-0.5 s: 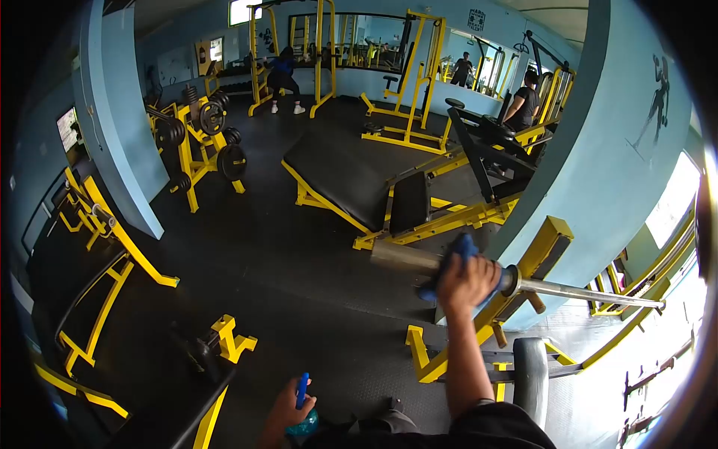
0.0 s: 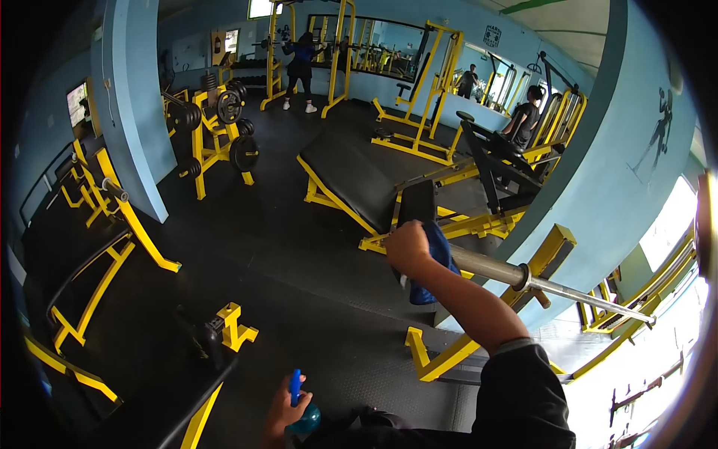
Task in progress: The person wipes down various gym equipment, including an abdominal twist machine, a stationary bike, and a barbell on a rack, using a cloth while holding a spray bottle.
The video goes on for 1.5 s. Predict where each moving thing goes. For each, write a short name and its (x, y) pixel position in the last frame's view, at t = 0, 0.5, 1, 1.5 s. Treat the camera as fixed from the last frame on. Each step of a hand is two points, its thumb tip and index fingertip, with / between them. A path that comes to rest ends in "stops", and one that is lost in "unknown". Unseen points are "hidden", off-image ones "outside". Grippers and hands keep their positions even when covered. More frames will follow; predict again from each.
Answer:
blue cleaning cloth: (432, 264) (388, 372) (502, 307) (569, 281)
teal spray bottle with blue nozzle: (301, 409) (269, 416) (363, 381) (392, 402)
left hand: (311, 398)/(301, 378) (287, 423)/(271, 409) (372, 377)/(367, 355) (404, 395)/(391, 377)
right hand: (392, 251)/(395, 246) (399, 355)/(406, 347) (490, 323)/(492, 314) (568, 285)/(574, 264)

